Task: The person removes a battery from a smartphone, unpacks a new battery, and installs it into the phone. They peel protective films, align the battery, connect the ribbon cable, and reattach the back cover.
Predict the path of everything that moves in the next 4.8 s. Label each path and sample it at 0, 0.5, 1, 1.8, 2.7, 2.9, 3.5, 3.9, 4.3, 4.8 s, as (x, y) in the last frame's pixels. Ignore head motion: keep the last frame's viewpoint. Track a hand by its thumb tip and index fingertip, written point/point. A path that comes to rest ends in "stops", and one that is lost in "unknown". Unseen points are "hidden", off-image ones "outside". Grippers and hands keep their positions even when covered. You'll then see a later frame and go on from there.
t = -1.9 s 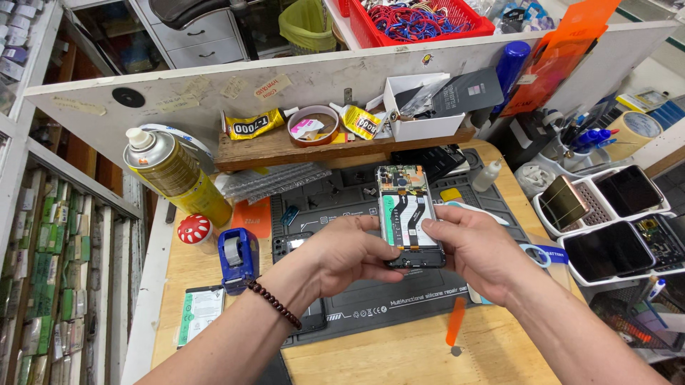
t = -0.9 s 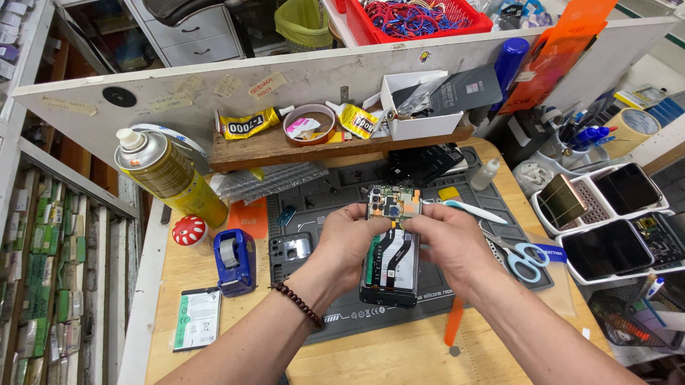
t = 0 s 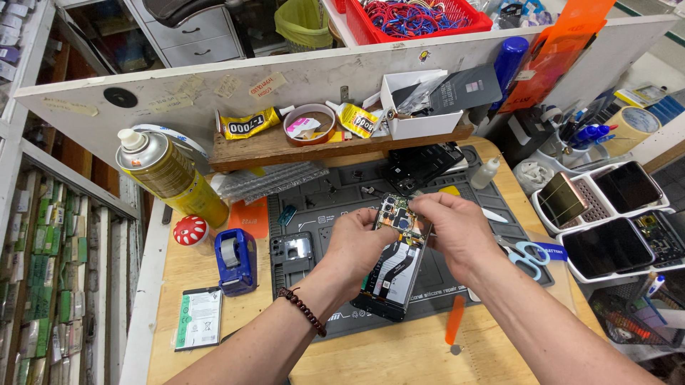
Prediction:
opened smartphone: (394, 257) (393, 244) (395, 243) (412, 235) (394, 246) (390, 245) (384, 252) stops
black phone back frame: (293, 267) (293, 267) (293, 267) (293, 267) (293, 267) (293, 267) (301, 257) (343, 261) (395, 291) (424, 270)
left hand: (398, 232)/(398, 224) (405, 283)/(372, 235) (416, 279)/(374, 241) (429, 272)/(394, 237) (391, 270)/(383, 233) (389, 269)/(375, 242) (326, 282)/(273, 242) (336, 238)/(309, 219) (335, 220)/(346, 223) (380, 269)/(363, 213)
right hand: (415, 202)/(412, 205) (419, 212)/(412, 217) (430, 240)/(426, 234) (434, 241)/(432, 236) (424, 220)/(418, 221) (423, 224)/(418, 226) (435, 225)/(428, 228) (443, 236)/(437, 237) (455, 249)/(449, 251) (450, 245)/(444, 247)

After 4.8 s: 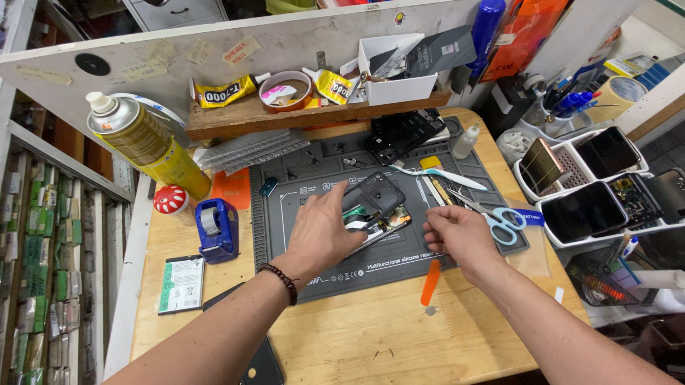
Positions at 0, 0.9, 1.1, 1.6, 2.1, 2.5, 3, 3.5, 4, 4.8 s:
opened smartphone: (370, 227) (365, 222) (365, 221) (375, 219) (376, 217) (376, 217) (364, 209) (344, 212) (343, 210) (350, 206)
black phone back frame: (362, 205) (373, 219) (373, 219) (383, 218) (384, 216) (383, 216) (374, 212) (340, 216) (339, 217) (355, 211)
left hand: (360, 238)/(344, 184) (367, 251)/(355, 196) (369, 248)/(356, 196) (391, 227)/(366, 190) (390, 225)/(366, 189) (389, 225)/(371, 186) (377, 224)/(348, 170) (332, 232)/(323, 189) (330, 231)/(320, 187) (337, 230)/(328, 185)
right hand: (431, 215)/(426, 218) (405, 204)/(392, 180) (406, 207)/(389, 183) (403, 222)/(385, 185) (402, 223)/(379, 177) (400, 228)/(374, 183) (400, 227)/(383, 176) (342, 230)/(339, 183) (340, 226)/(338, 181) (356, 235)/(351, 177)

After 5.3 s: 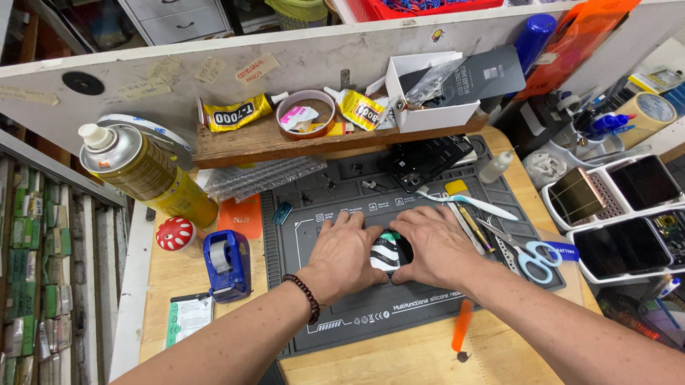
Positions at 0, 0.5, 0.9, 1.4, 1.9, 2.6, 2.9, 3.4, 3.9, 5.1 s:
opened smartphone: (385, 251) (397, 251) (395, 249) (413, 244) (397, 229) (371, 225) (363, 225) (384, 245) (391, 248) (320, 263)
black phone back frame: (392, 251) (406, 251) (404, 249) (420, 242) (399, 234) (365, 221) (357, 221) (382, 243) (391, 245) (319, 259)
left hand: (383, 281)/(377, 235) (401, 284)/(393, 230) (400, 280)/(393, 228) (417, 279)/(405, 227) (394, 204)/(401, 199) (328, 172)/(389, 184) (325, 174)/(383, 182) (347, 179)/(403, 200) (353, 186)/(414, 204) (289, 207)/(331, 235)
right hand: (398, 284)/(390, 223) (421, 286)/(410, 222) (419, 282)/(405, 223) (434, 270)/(417, 201) (409, 229)/(404, 215) (375, 217)/(371, 207) (362, 217)/(359, 206) (369, 210)/(363, 196) (380, 212)/(377, 202) (351, 206)/(349, 197)

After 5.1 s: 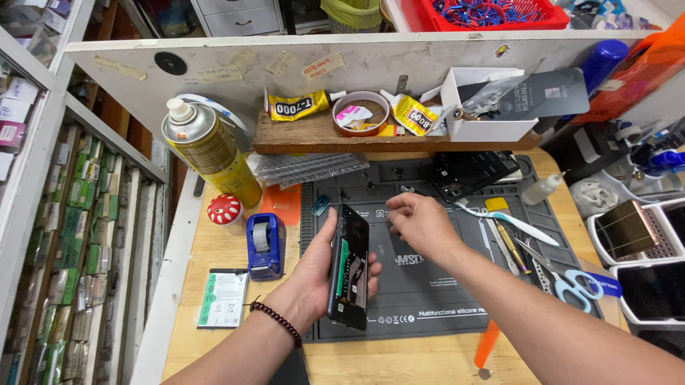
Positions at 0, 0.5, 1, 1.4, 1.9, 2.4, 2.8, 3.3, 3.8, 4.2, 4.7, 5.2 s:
opened smartphone: (350, 268) (386, 265) (398, 265) (397, 269) (404, 259) (414, 251) (415, 246) (412, 249) (425, 248) (423, 254) stops
black phone back frame: (350, 264) (384, 262) (396, 262) (399, 265) (406, 256) (416, 251) (419, 246) (415, 249) hidden hidden hidden hidden
left hand: (327, 209)/(364, 243) (392, 210)/(416, 241) (411, 205)/(423, 239) (409, 222)/(442, 242) (410, 210)/(450, 228) (399, 202)/(415, 227) (398, 199)/(403, 226) (396, 198)/(402, 226) (406, 213)/(382, 209) (416, 247)/(419, 234) (417, 244)/(419, 237) (413, 248)/(415, 220)
right hand: (386, 216)/(385, 207) (406, 229)/(399, 215) (428, 214)/(426, 213) (483, 177)/(478, 178) (458, 240)/(453, 242) (474, 239)/(470, 230) (478, 239)/(468, 230) (476, 233)/(480, 236) (439, 247)/(435, 231) (432, 254)/(434, 235) (432, 252)/(435, 241) (444, 255)/(449, 247)

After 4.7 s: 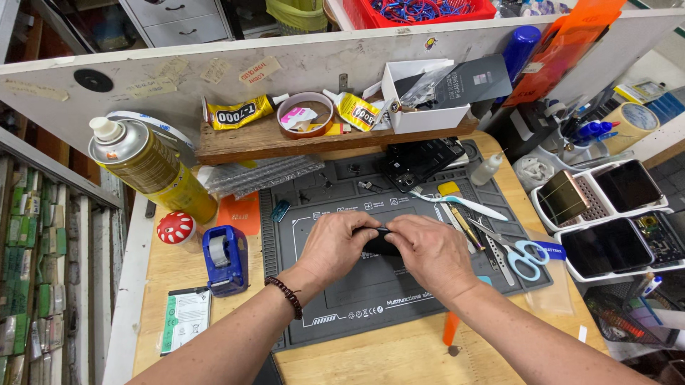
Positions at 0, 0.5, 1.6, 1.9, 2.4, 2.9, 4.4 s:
left hand: (374, 231)/(376, 225) (371, 236)/(370, 209) (361, 229)/(356, 220) (361, 227)/(356, 220) (360, 227)/(355, 213) (364, 224)/(362, 213) (354, 214)/(364, 217)
right hand: (389, 237)/(392, 226) (401, 239)/(405, 230) (402, 239)/(375, 217) (405, 239)/(375, 218) (408, 244)/(364, 215) (400, 240)/(379, 208) (374, 223)/(387, 227)

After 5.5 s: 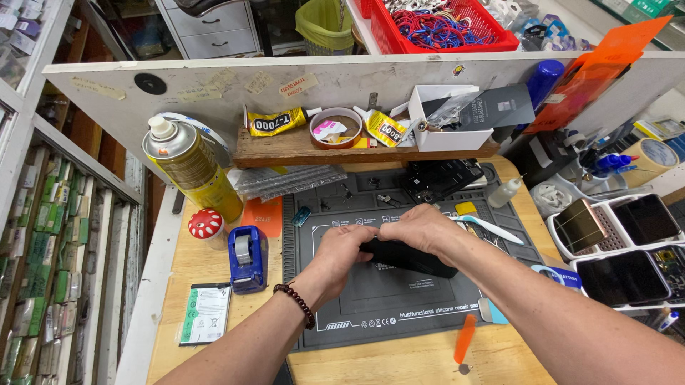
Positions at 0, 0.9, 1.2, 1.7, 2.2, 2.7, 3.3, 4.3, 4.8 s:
opened smartphone: (405, 256) (407, 257) (401, 254) (403, 251) (411, 260) (410, 246) (414, 226) (428, 229) (419, 225)
left hand: (371, 233)/(382, 236) (370, 234)/(381, 236) (375, 219)/(379, 222) (388, 208)/(396, 207) (398, 212)/(406, 214) (398, 200)/(407, 200) (390, 205)/(407, 206) (413, 243)/(415, 257) (407, 248)/(409, 255)
right hand: (383, 236)/(397, 244) (392, 242)/(402, 247) (400, 248)/(399, 235) (418, 229)/(424, 206) (425, 237)/(425, 215) (430, 228)/(431, 193) (437, 233)/(443, 200) (448, 226)/(435, 229) (427, 234)/(422, 226)

